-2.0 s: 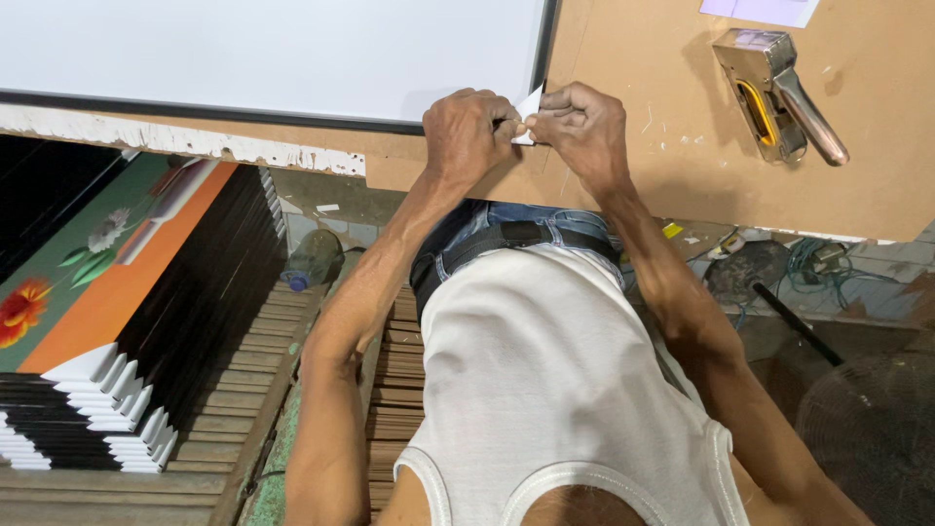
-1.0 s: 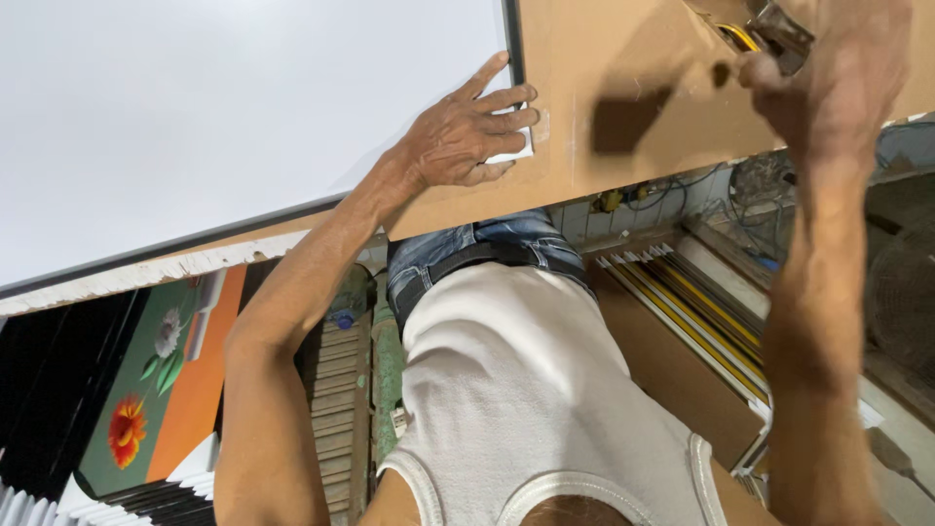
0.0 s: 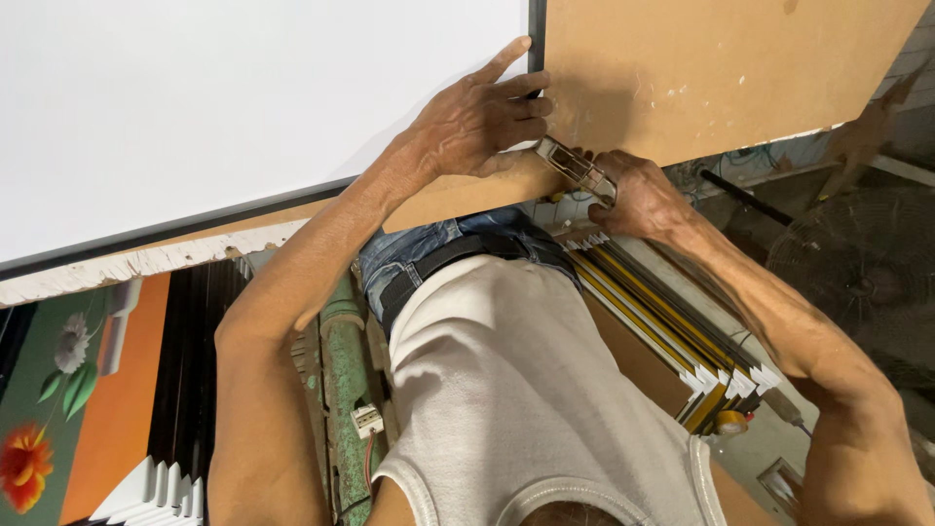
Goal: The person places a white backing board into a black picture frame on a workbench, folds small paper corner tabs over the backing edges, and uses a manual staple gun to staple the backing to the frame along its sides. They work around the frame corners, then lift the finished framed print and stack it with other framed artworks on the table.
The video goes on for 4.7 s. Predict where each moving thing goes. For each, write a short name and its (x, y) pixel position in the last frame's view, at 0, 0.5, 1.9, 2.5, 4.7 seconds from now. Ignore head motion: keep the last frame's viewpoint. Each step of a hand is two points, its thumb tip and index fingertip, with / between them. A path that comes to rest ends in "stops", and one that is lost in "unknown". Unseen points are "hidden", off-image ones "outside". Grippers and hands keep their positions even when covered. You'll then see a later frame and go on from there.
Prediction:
black picture frame with white backing: (256, 108) (256, 108) (161, 123) outside (39, 461)
metal staple gun with yellow grip: (579, 171) (574, 169) (671, 120) hidden hidden
folded paper corner tab: (526, 143) (528, 148) (516, 100) (619, 67) (60, 456)
left hand: (525, 157)/(533, 134) (522, 147)/(538, 136) (471, 124)/(461, 112) (171, 339)/(128, 313) outside
right hand: (597, 211)/(585, 159) (586, 213)/(580, 163) (628, 48)/outside outside (3, 497)/outside

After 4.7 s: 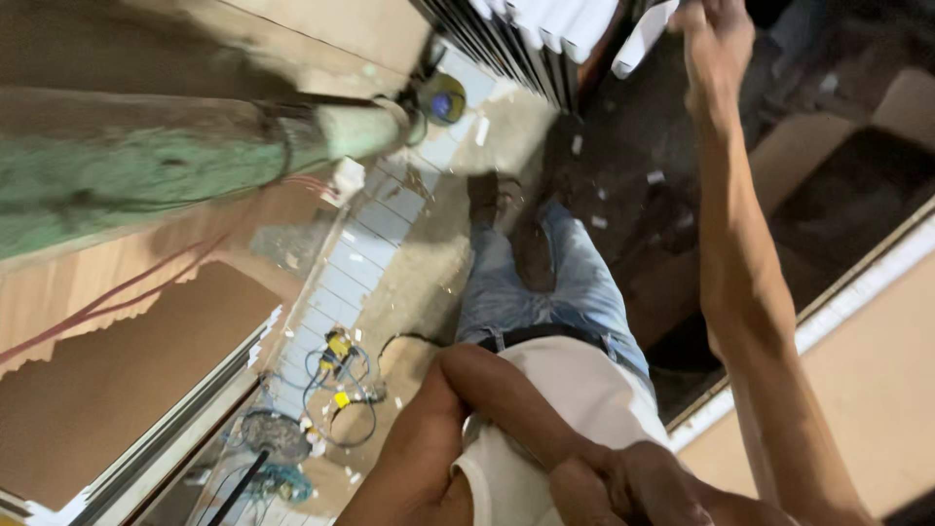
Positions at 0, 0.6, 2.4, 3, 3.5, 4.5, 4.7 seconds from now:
right hand: (685, 1)/outside (664, 361)/(671, 345) outside outside outside outside outside

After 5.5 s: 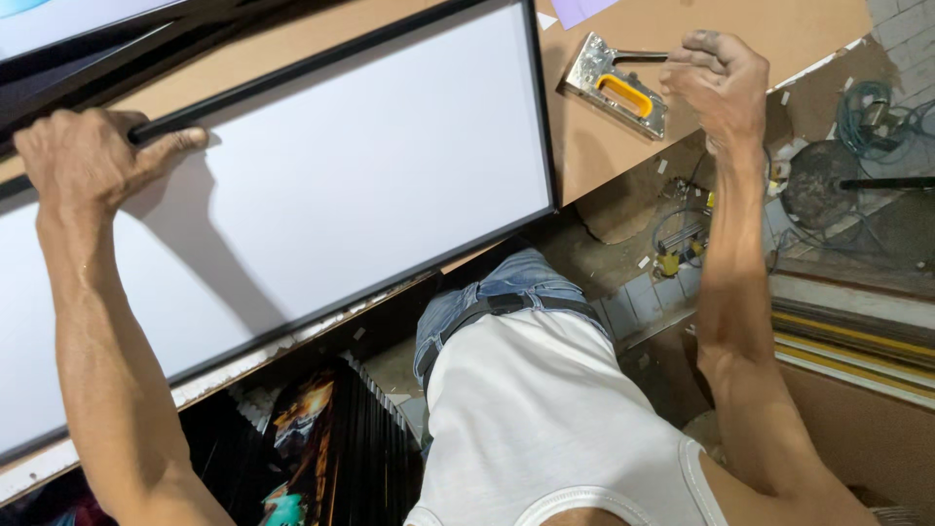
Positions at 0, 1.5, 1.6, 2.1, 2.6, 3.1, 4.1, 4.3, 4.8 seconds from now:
black-framed floral print with white backing: (292, 219) (315, 203) stops
metal staple gun with yellow grip: (618, 86) (618, 86) (618, 86) (618, 86) (618, 86) (618, 86) (618, 86) (618, 86) (606, 106)
purple and white paper corner tab: (581, 9) (480, 28) (476, 37) (467, 61) (473, 59) (474, 65) (471, 50) (467, 50) (481, 66)
left hand: (200, 148)/(134, 135) (443, 17)/(442, 12) (438, 31)/(434, 30) (448, 64)/(437, 67) (459, 67)/(453, 63) (467, 76)/(461, 64) (503, 72)/(466, 58) (491, 74)/(460, 58) (499, 95)/(474, 75)
right hand: (668, 71)/(685, 38) (512, 24)/(522, 30) (508, 40)/(515, 45) (494, 81)/(497, 86) (489, 82)/(492, 92) (494, 96)/(490, 64) (492, 64)/(490, 56) (565, 77)/(556, 43) (631, 121)/(639, 92)

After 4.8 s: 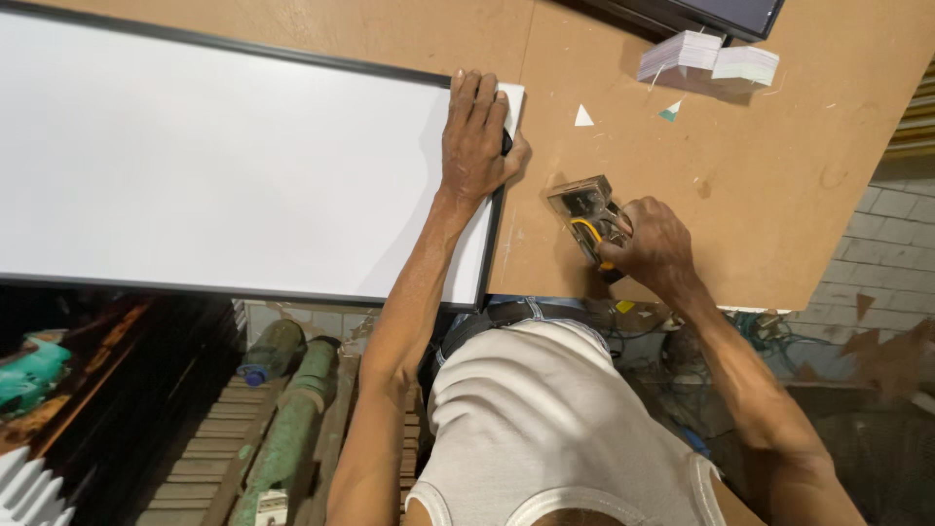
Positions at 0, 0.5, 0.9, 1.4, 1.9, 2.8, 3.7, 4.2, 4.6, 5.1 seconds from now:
metal staple gun with yellow grip: (592, 224) (623, 207) (583, 113) (583, 115) (579, 110) (654, 188) stops
purple and white paper corner tab: (511, 99) (522, 103) (518, 101) (518, 103) (521, 100) (503, 29) (503, 29) hidden hidden hidden
purple and white paper corner tab: hidden hidden hidden hidden hidden hidden hidden (531, 275) (528, 256) (487, 243)
stack of purple and white paper tabs: (707, 63) (707, 63) (707, 63) (707, 63) (707, 63) (707, 63) (697, 92) (692, 107) stops
left hand: (511, 135)/(501, 99) (529, 139)/(519, 105) (528, 140)/(521, 107) (524, 137)/(528, 117) (526, 131)/(517, 97) (344, 268)/(339, 257) (360, 250)/(350, 233) (511, 284)/(504, 282) (529, 312)/(502, 287) (472, 287)/(472, 274)
right hand: (603, 245)/(628, 227) (636, 254)/(632, 216) (657, 127)/(627, 113) (630, 137)/(626, 106) (620, 139)/(631, 113) (669, 77)/(786, 32) unknown

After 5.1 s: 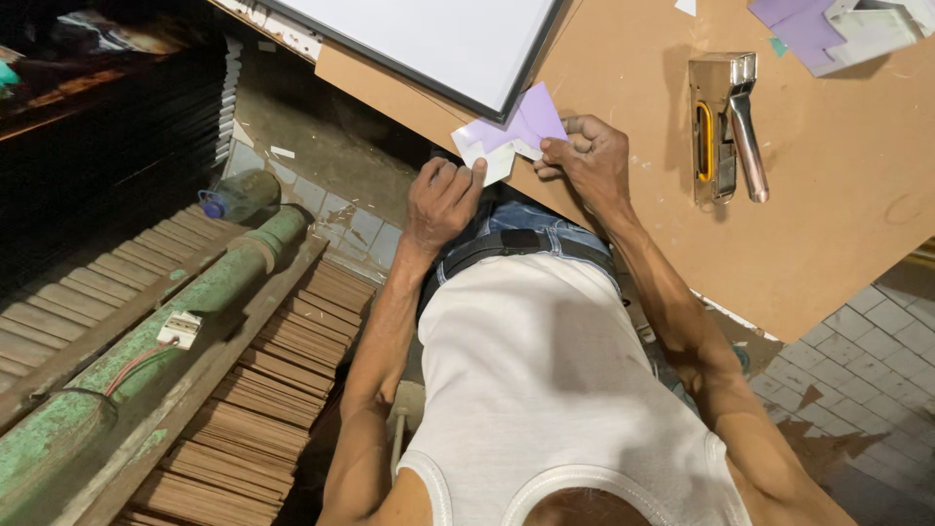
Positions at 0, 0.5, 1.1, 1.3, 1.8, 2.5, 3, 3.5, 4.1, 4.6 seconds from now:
purple and white paper corner tab: (511, 134) (506, 124) (508, 123) (510, 121) (511, 120) (519, 121) (514, 115) (510, 122) (495, 134) (510, 160)
left hand: (475, 176)/(481, 157) (468, 145)/(471, 130) (471, 145)/(471, 130) (471, 141)/(472, 127) (470, 138)/(472, 125) (475, 142)/(475, 132) (483, 143)/(483, 124) (499, 121)/(493, 123) (474, 144)/(533, 115) (488, 158)/(497, 162)
right hand: (547, 140)/(549, 132) (542, 123)/(546, 112) (540, 126)/(545, 110) (544, 124)/(548, 109) (545, 123)/(550, 110) (541, 132)/(542, 82) (525, 108)/(539, 100) (517, 124)/(533, 115) (507, 144)/(518, 134) (677, 188)/(712, 185)

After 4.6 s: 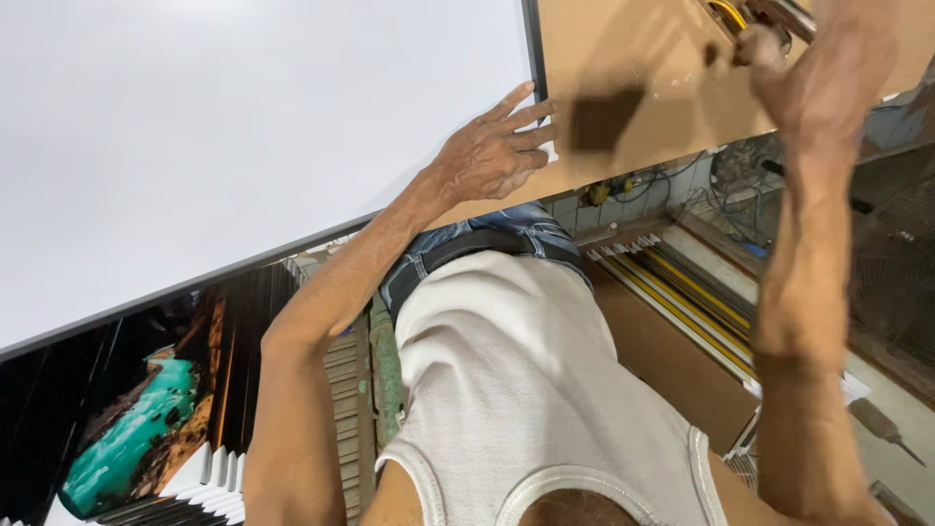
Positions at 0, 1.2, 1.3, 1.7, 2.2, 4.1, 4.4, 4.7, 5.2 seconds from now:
black-framed floral print with white backing: (248, 131) (248, 131) (248, 131) (248, 131) (248, 131) (151, 165) (161, 78) (94, 103) (99, 96)
metal staple gun with yellow grip: (752, 20) (588, 174) (588, 174) (591, 164) (683, 110) (696, 87) stops
purple and white paper corner tab: (548, 152) (546, 156) (548, 157) (545, 149) (539, 131) outside hidden hidden hidden
left hand: (529, 164)/(538, 161) (541, 168)/(542, 155) (545, 168)/(543, 155) (535, 160)/(548, 145) (513, 167)/(508, 142) unknown
right hand: (714, 60)/(749, 34) (611, 208)/(593, 166) (606, 205)/(591, 169) (602, 187)/(608, 164) (670, 77)/(700, 19) (547, 136)/(535, 146) (492, 156)/(474, 143) (407, 171)/(390, 171) outside

